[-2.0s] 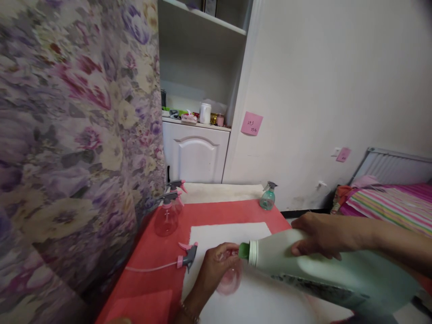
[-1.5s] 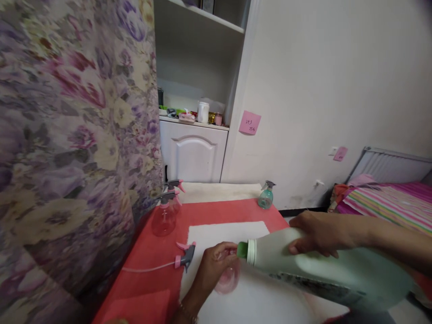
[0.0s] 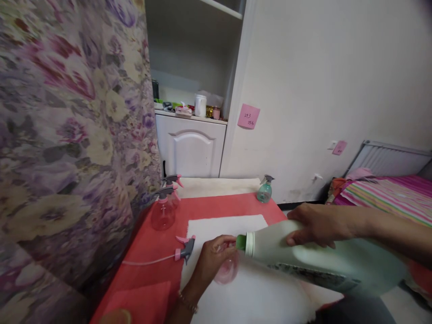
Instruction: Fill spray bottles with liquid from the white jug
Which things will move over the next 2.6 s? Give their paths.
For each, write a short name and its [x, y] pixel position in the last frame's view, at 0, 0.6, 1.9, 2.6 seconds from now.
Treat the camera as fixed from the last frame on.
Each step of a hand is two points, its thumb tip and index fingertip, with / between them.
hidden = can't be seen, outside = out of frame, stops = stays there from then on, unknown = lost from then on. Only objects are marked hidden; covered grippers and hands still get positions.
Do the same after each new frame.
white jug with green spout: [317, 257] [315, 259] [237, 210] [240, 209]
clear pink spray bottle body: [225, 266] [226, 266] [227, 261] [218, 262]
left hand: [236, 249]/[239, 243] [236, 248]/[238, 242] [233, 269]/[228, 238] [209, 305]/[199, 280]
right hand: [288, 244]/[298, 243] [290, 245]/[296, 244] [240, 215]/[241, 215] [276, 290]/[271, 283]

